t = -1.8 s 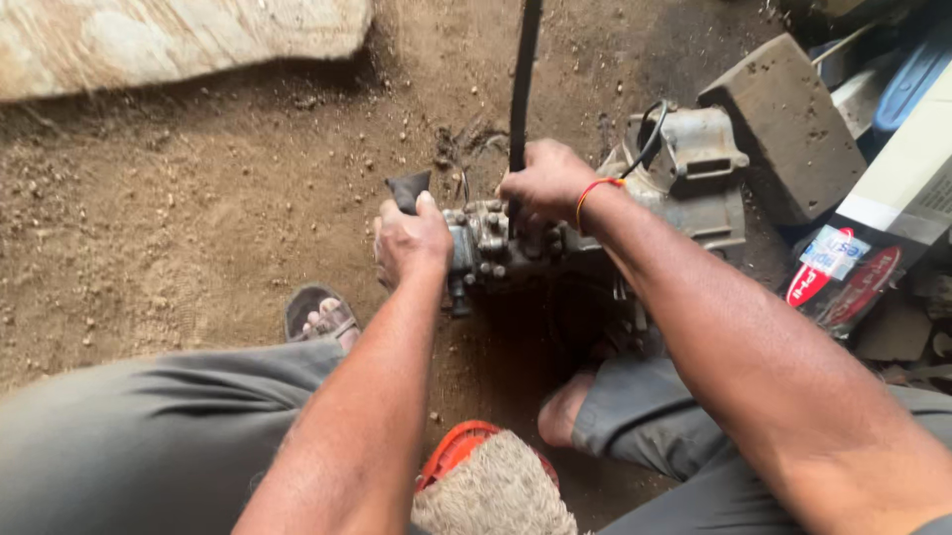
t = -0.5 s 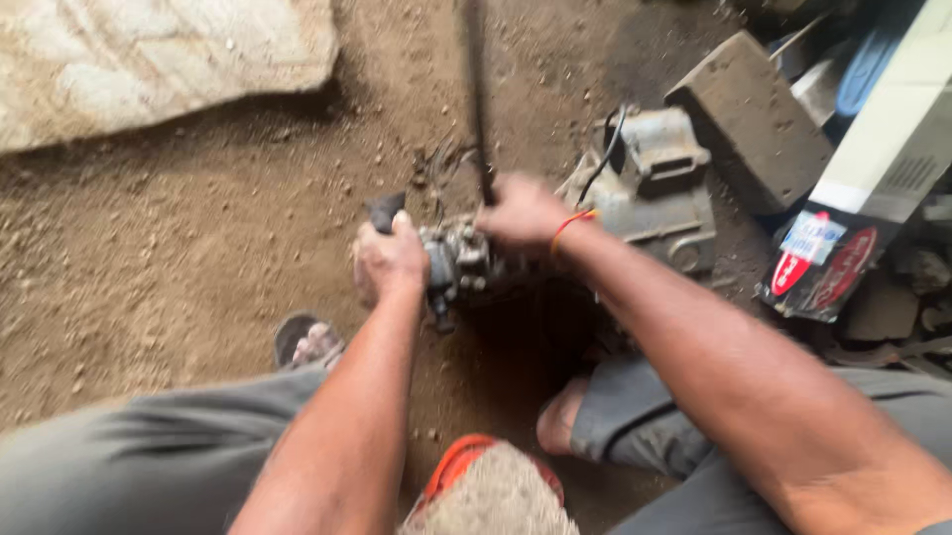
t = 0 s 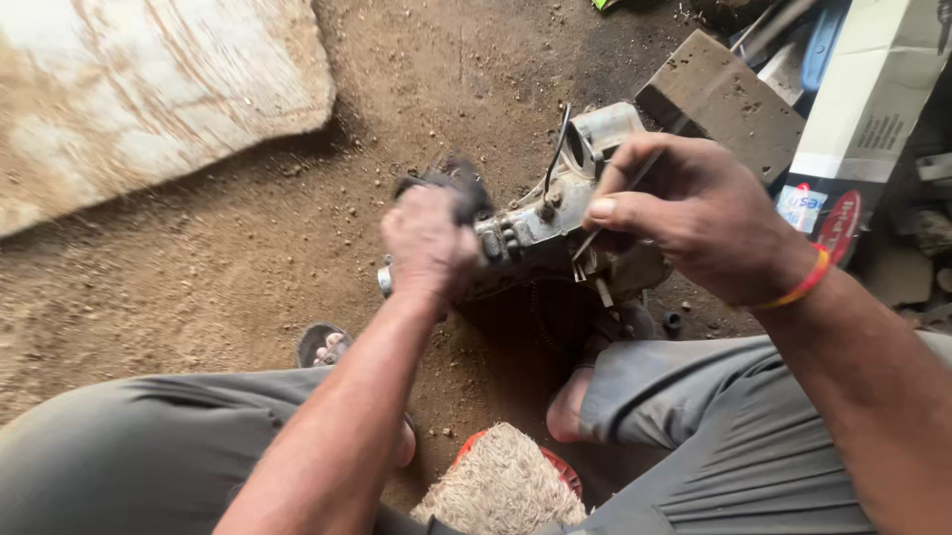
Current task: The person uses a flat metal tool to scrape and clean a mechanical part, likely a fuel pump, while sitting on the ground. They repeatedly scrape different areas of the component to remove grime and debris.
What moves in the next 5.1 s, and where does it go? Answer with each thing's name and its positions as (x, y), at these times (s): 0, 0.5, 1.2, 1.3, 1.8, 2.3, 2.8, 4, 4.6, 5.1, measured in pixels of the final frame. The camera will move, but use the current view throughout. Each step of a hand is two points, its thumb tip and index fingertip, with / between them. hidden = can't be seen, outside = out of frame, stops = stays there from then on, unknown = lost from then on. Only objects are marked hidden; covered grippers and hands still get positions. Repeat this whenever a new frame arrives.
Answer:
flat metal scraper blade: (654, 156) (785, 191) (896, 200) (902, 199) (935, 207) (951, 210) outside (934, 201) (721, 171) (546, 151)
dark cleaning rag: (458, 190) (490, 280) (504, 287) (497, 368) (487, 247) (512, 270) (535, 301) (421, 255) (417, 138) (433, 114)
left hand: (444, 235)/(449, 231) (477, 314)/(477, 297) (492, 314)/(488, 288) (475, 378)/(455, 379) (474, 266)/(476, 249) (523, 320)/(528, 280) (527, 315)/(528, 297) (397, 241)/(386, 233) (383, 94)/(382, 66) (418, 10)/(407, 40)
right hand: (596, 213)/(600, 212) (723, 217)/(722, 219) (794, 244)/(802, 236) (802, 241)/(810, 239) (844, 234)/(845, 229) (827, 259)/(836, 250) (859, 242)/(863, 240) (830, 243)/(842, 228) (592, 243)/(594, 236) (496, 224)/(494, 222)

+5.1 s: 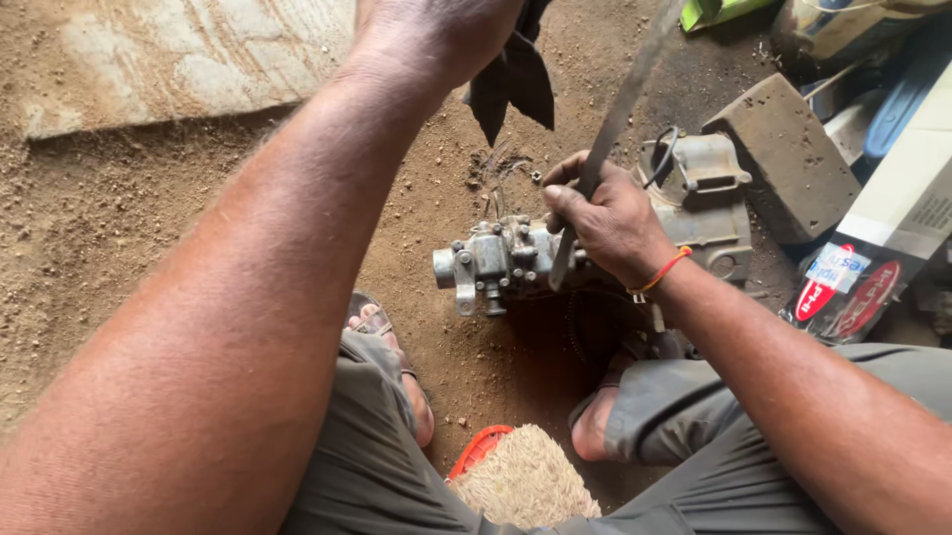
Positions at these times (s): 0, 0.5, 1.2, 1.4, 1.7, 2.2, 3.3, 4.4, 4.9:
flat metal scraper blade: (613, 126) (556, 137) (556, 83) (526, 125) (561, 86) (531, 99) (547, 95) (518, 101) (516, 117)
dark cleaning rag: (512, 74) (503, 63) (491, 48) (487, 44) (480, 48) (480, 62) (480, 57) (475, 61) (473, 73)
right hand: (553, 193)/(550, 192) (516, 219)/(521, 217) (504, 180)/(510, 179) (505, 214)/(509, 206) (509, 162)/(515, 162) (494, 206)/(514, 182) (516, 175)/(528, 156) (495, 194)/(507, 170) (503, 217)/(510, 190)

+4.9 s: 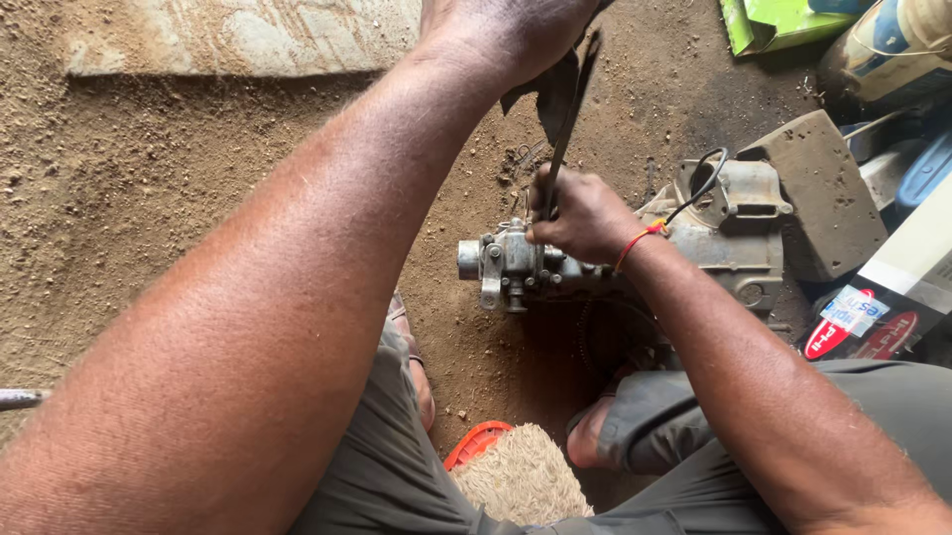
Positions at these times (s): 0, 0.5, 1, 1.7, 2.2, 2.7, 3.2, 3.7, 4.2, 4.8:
flat metal scraper blade: (565, 137) (585, 125) (575, 138) (569, 134) (581, 127) (599, 120) (603, 132) (624, 138) (653, 179) (652, 153)
right hand: (529, 234)/(541, 208) (537, 209)/(555, 188) (526, 218)/(549, 198) (523, 209)/(552, 187) (533, 200)/(557, 181) (541, 194)/(557, 179) (565, 192)/(568, 178) (561, 186)/(578, 173) (580, 202)/(599, 189) (584, 192)/(596, 184)

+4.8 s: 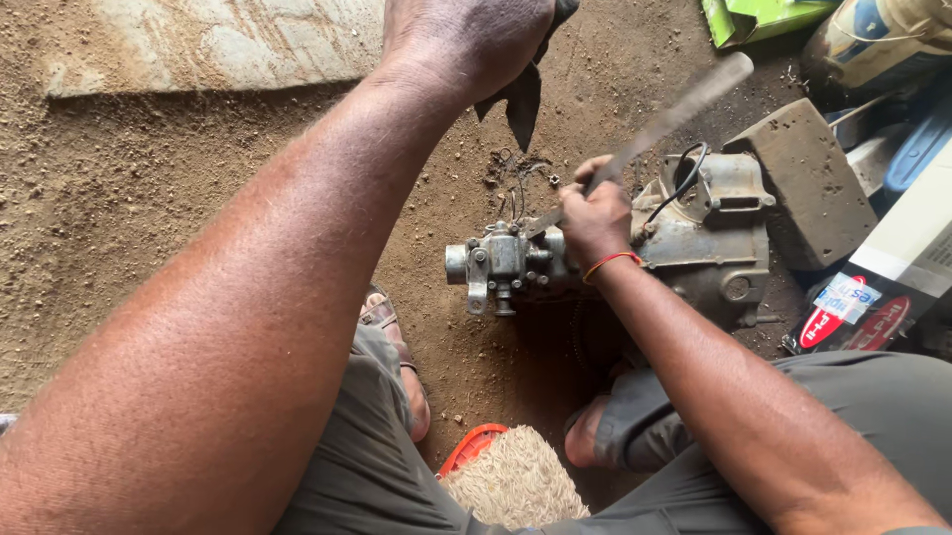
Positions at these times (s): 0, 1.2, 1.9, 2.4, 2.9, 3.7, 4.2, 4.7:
flat metal scraper blade: (632, 149) (634, 151) (630, 160) (617, 145) (589, 157) (496, 356) (505, 387) (494, 359)
dark cleaning rag: (521, 94) (524, 98) (527, 97) (526, 106) stops
left hand: outside/(519, 30) (518, 5)/(521, 29) (525, 6)/(523, 33) (539, 2)/(526, 41) outside/(541, 26) outside/(542, 28) outside/(544, 32) (562, 2)/(541, 36)
right hand: (568, 191)/(579, 183) (569, 191)/(583, 176) (564, 190)/(577, 180) (550, 187)/(559, 179) (526, 213)/(537, 203) (510, 286)/(500, 276) (497, 343)/(496, 296) (492, 308)/(496, 274)

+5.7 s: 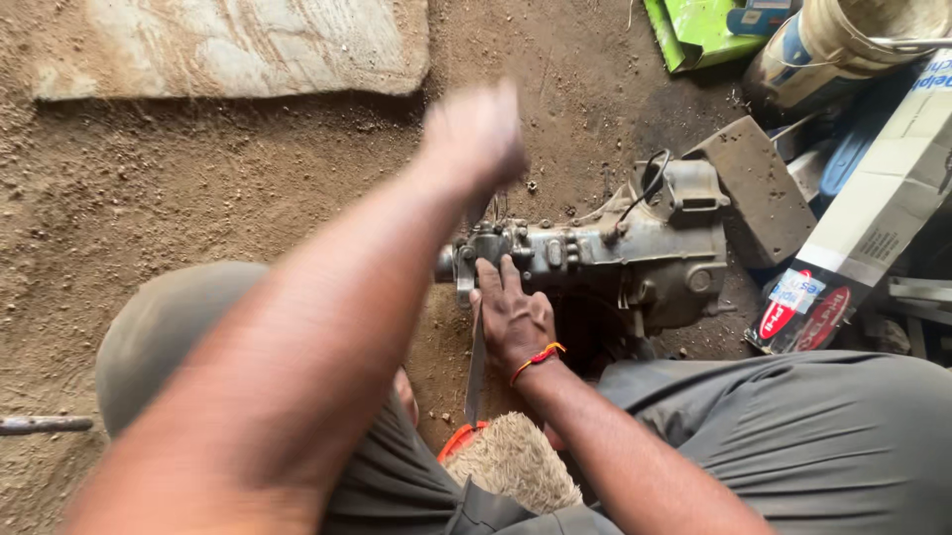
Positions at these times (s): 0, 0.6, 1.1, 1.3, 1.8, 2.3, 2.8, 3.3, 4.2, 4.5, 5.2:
flat metal scraper blade: (478, 342) (479, 336) (478, 345) (473, 318) (485, 338) (483, 346) (489, 342) (507, 358) (536, 345) (552, 359) (577, 355)
left hand: (500, 139)/(496, 113) (480, 233)/(484, 216) (480, 239)/(488, 222) (483, 243)/(495, 222) (482, 244)/(498, 227) (473, 248)/(483, 237) (476, 247)/(482, 240) (475, 240)/(480, 219) (467, 241)/(477, 216) stops
right hand: (478, 291)/(486, 258) (495, 274)/(503, 247) (497, 297)/(493, 256) (497, 289)/(492, 244) (502, 297)/(496, 252) (499, 300)/(491, 257) (503, 303)/(493, 257) (500, 328)/(496, 283) (510, 308)/(510, 271) (514, 313)/(507, 280) (528, 300)/(522, 269)

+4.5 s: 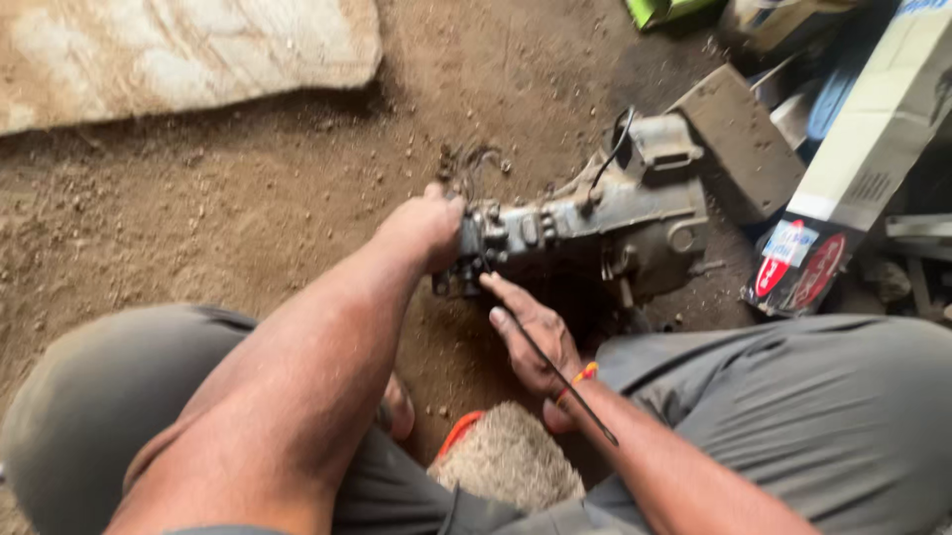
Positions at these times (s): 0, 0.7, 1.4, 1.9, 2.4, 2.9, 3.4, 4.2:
flat metal scraper blade: (544, 354) (571, 346) (552, 352) (532, 353) (546, 308) (578, 280) (581, 282) (476, 334)
right hand: (501, 310)/(490, 277) (514, 295)/(505, 262) (499, 298)/(488, 260) (498, 311)/(493, 278) (499, 268)/(490, 239) (511, 245)/(496, 225) (509, 252)/(496, 231) (487, 293)/(474, 249)

